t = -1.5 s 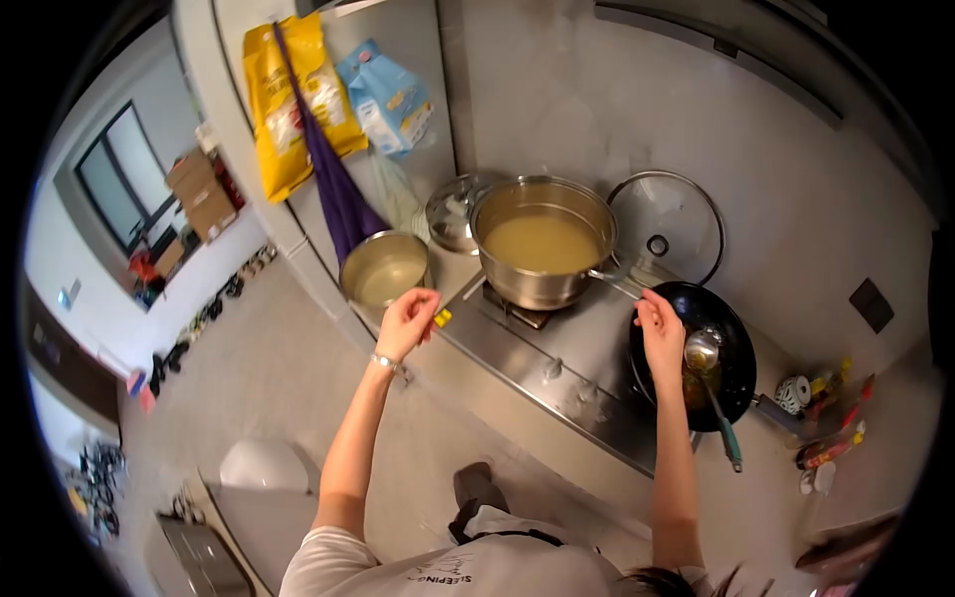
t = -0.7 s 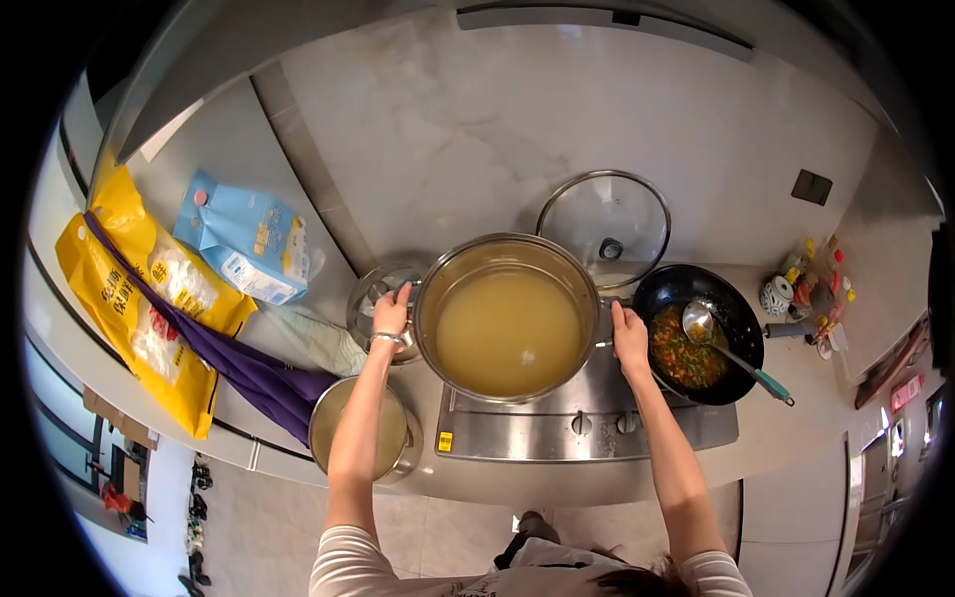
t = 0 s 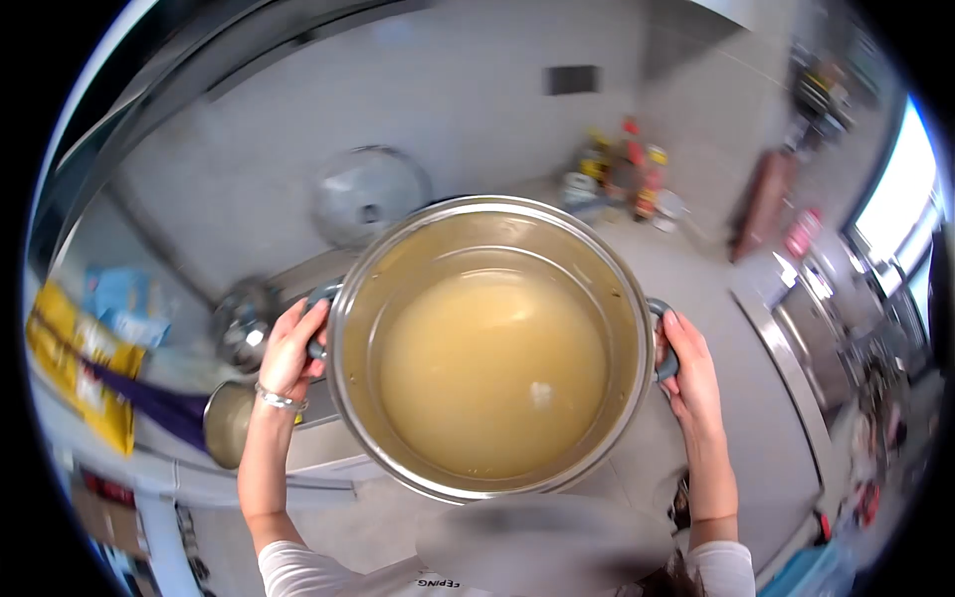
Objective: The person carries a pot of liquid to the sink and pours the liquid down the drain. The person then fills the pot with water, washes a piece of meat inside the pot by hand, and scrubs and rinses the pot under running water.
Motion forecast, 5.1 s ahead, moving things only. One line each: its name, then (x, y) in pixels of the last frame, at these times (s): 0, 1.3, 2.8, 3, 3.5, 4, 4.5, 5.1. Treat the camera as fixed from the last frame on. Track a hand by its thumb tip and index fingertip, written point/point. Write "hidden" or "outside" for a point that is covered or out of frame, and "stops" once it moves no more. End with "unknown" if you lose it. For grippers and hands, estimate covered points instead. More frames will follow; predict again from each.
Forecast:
large steel pot with two handles: (489, 348) (854, 344) (838, 352) stops
left hand: (321, 301)/(326, 317) (822, 315)/(818, 328) (806, 349)/(807, 361) (804, 351)/(805, 363) stops
right hand: (672, 312)/(657, 334) (883, 366)/(879, 374) (858, 342)/(856, 344) stops

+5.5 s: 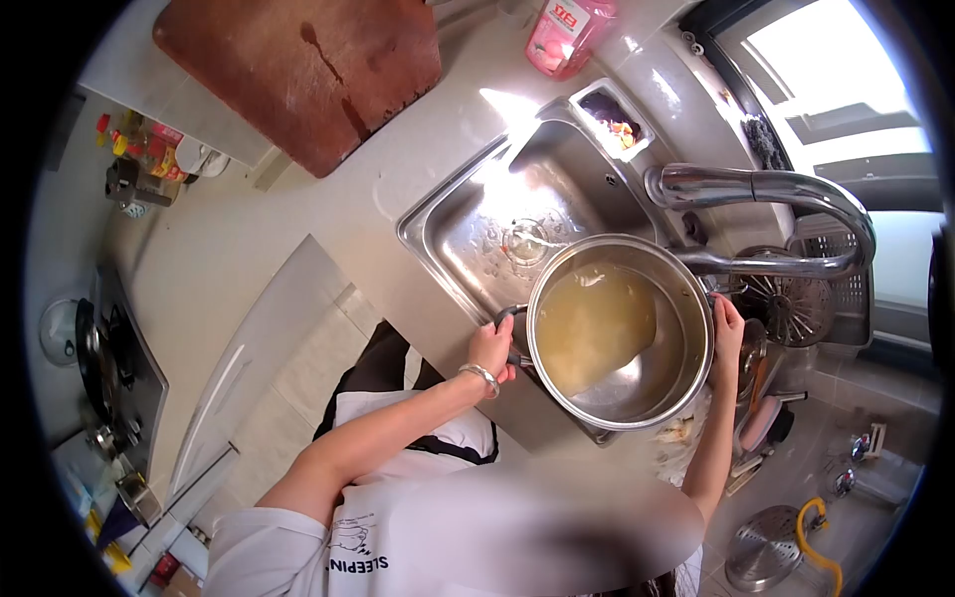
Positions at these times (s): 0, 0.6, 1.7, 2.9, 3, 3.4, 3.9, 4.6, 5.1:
large steel pot with two handles: (621, 331) (623, 341) (601, 379) (629, 337) (627, 333) (615, 328) (616, 332) stops
left hand: (508, 313)/(510, 339) (497, 231)/(485, 263) (487, 245)/(474, 271) (523, 285)/(521, 295) (522, 286)/(518, 300) (507, 300)/(508, 317) (506, 319)/(509, 336) (504, 324)/(506, 336) (501, 331)/(504, 344)
right hand: (719, 299)/(712, 293) (760, 381)/(753, 369) (710, 425)/(705, 409) (738, 337)/(731, 330) (733, 325)/(726, 319) (712, 302)/(704, 299) (708, 290)/(703, 287) (702, 279)/(698, 278) (697, 276)/(692, 277)

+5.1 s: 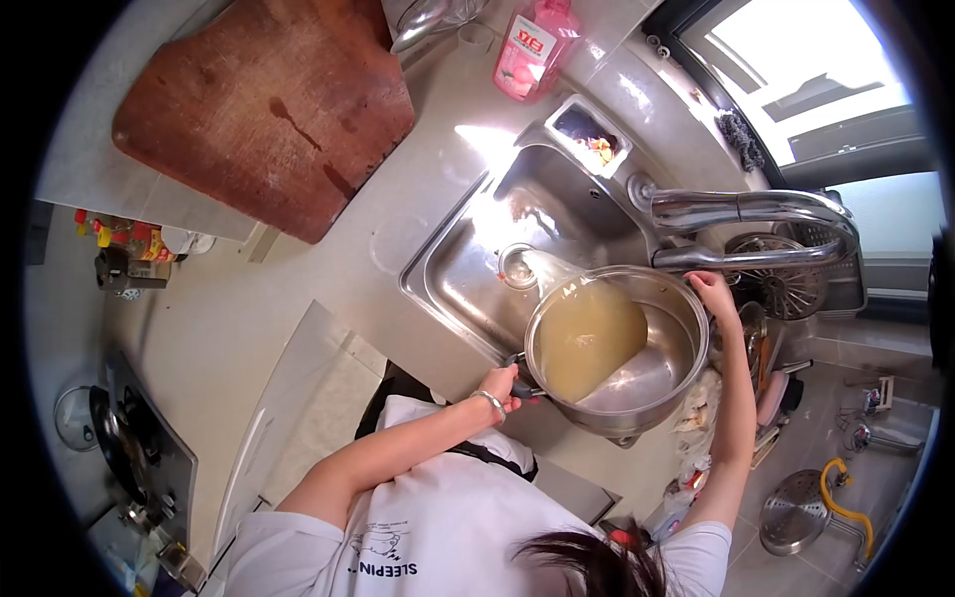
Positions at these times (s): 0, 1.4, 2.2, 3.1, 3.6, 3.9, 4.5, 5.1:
large steel pot with two handles: (616, 348) (615, 350) (613, 351) (605, 337) (601, 333) (599, 330) (595, 329) (595, 317)
left hand: (516, 364)/(521, 375) (511, 367)/(516, 376) (508, 364)/(516, 371) (496, 349)/(509, 362) (490, 337)/(497, 353) (487, 335)/(492, 349) (483, 333)/(490, 344) (473, 311)/(483, 324)
right hand: (691, 277)/(687, 277) (688, 271)/(683, 273) (688, 268)/(683, 270) (679, 246)/(677, 249) (670, 245)/(671, 250) (664, 241)/(664, 246) (658, 241)/(661, 246) (673, 246)/(667, 244)

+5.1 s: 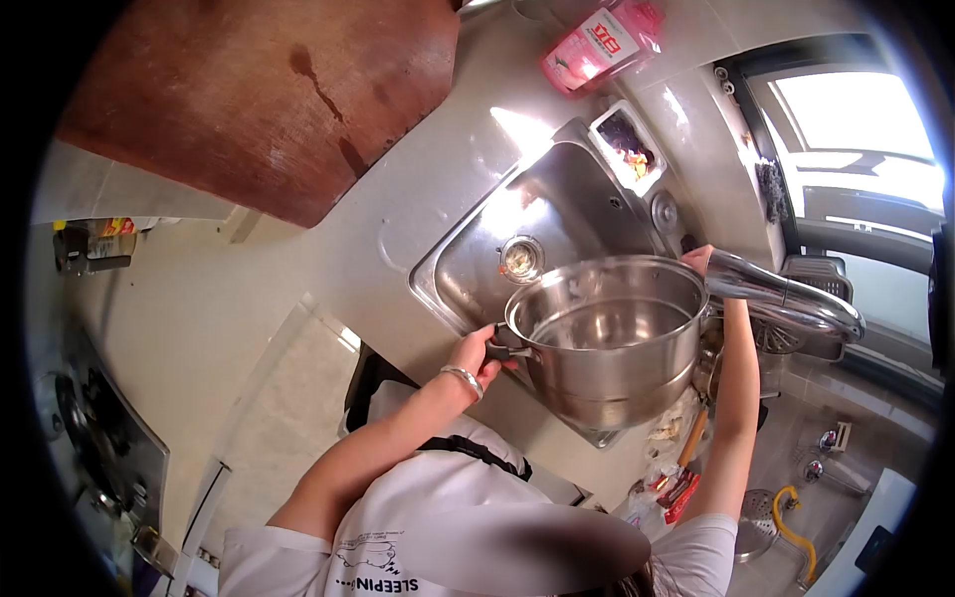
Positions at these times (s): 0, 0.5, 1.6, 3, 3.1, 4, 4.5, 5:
large steel pot with two handles: (607, 339) (600, 317) (656, 340) (676, 307) (674, 302) (671, 300) (659, 303) (660, 311)
pinkish meat-like rag: hidden hidden (607, 368) (530, 351) (525, 347) (516, 278) (560, 287) (563, 255)
left hand: (491, 324)/(502, 340) (493, 313)/(501, 323) (612, 288)/(602, 295) (633, 226)/(618, 247) (628, 219)/(612, 240) (626, 218)/(612, 243) (601, 235)/(587, 254) (609, 249)/(593, 268)
right hand: (684, 274)/(678, 269) (698, 278)/(697, 268) (605, 324)/(607, 322) (525, 353)/(522, 344) (523, 352)/(521, 345) (511, 290)/(514, 279) (551, 299)/(555, 293) (558, 255)/(561, 253)

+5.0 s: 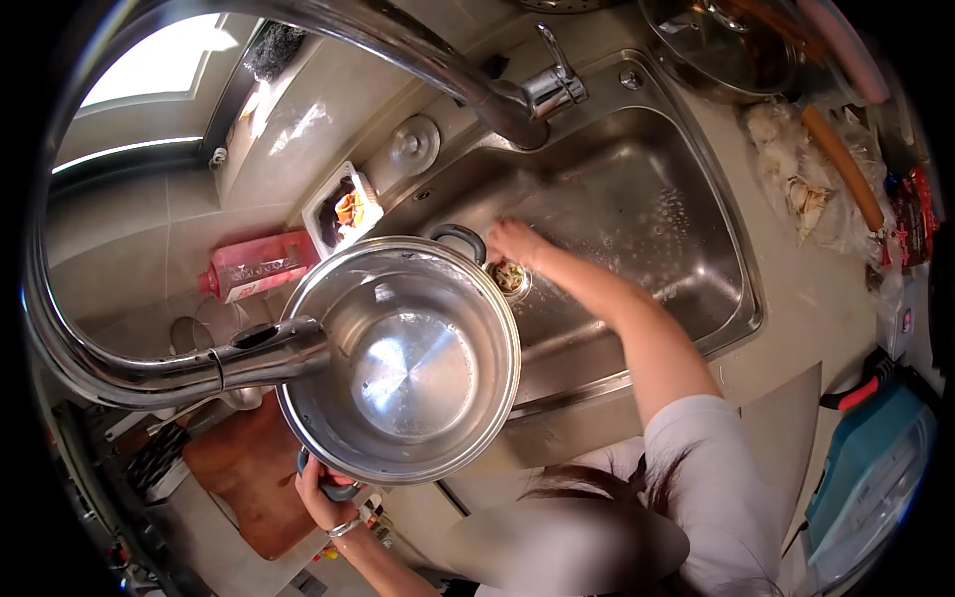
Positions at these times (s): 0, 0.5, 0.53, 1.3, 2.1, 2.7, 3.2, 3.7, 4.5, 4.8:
large steel pot with two handles: (398, 360) (396, 367) (397, 365) (509, 355) (504, 300) (504, 299) (504, 299) (504, 299) (504, 296) (507, 292)
pinkish meat-like rag: (495, 245) (498, 196) (483, 204) (654, 244) (651, 285) (651, 285) (651, 285) (652, 241) (456, 302) (430, 303)
chrome faucet lever: (557, 58) (557, 58) (557, 58) (557, 58) (578, 74) (572, 62) stops
left hand: (309, 456)/(322, 464) (308, 467)/(319, 473) (309, 467)/(321, 471) (403, 405)/(413, 413) (441, 358)/(445, 364) (392, 331)/(401, 313) (394, 276)/(409, 263) (391, 323)/(400, 303) (426, 366)/(417, 356) (427, 365)/(411, 352)
right hand: (498, 248)/(498, 241) (493, 209)/(492, 197) (484, 220)/(482, 209) (662, 255)/(663, 253) (597, 66)/(567, 23) (368, 299)/(375, 313) (379, 303)/(404, 305) (662, 256)/(670, 246) (450, 307)/(461, 298) (412, 294)/(418, 294)

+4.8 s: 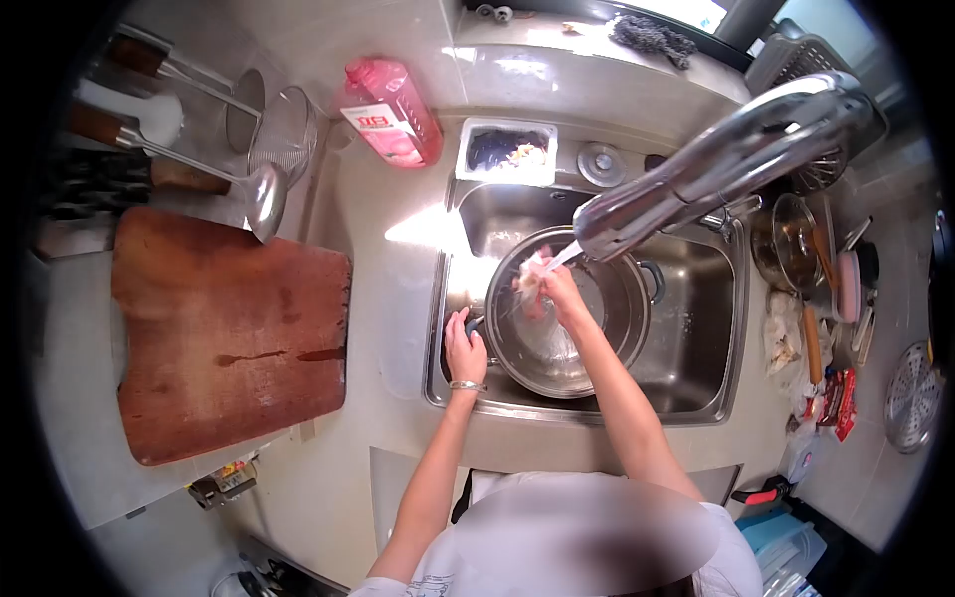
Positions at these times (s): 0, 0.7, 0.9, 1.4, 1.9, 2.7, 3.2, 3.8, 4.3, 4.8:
pinkish meat-like rag: (531, 279) (504, 303) (522, 333) (548, 334) (548, 334) (530, 340) (514, 324) (533, 253) (526, 257) (536, 240)
left hand: (473, 331)/(465, 309) (475, 301)/(479, 319) (475, 301)/(480, 319) (475, 303)/(480, 320) (475, 301)/(479, 316) (479, 300)/(484, 322) (482, 300)/(487, 323) (484, 306)/(488, 329) stops
right hand: (532, 261)/(530, 265) (509, 287)/(494, 291) (505, 311)/(498, 324) (656, 285)/(654, 297) (757, 206)/(754, 196) (516, 327)/(508, 327) (510, 309)/(496, 327) (512, 244)/(504, 248) (495, 254)/(504, 250) (483, 247)/(520, 242)

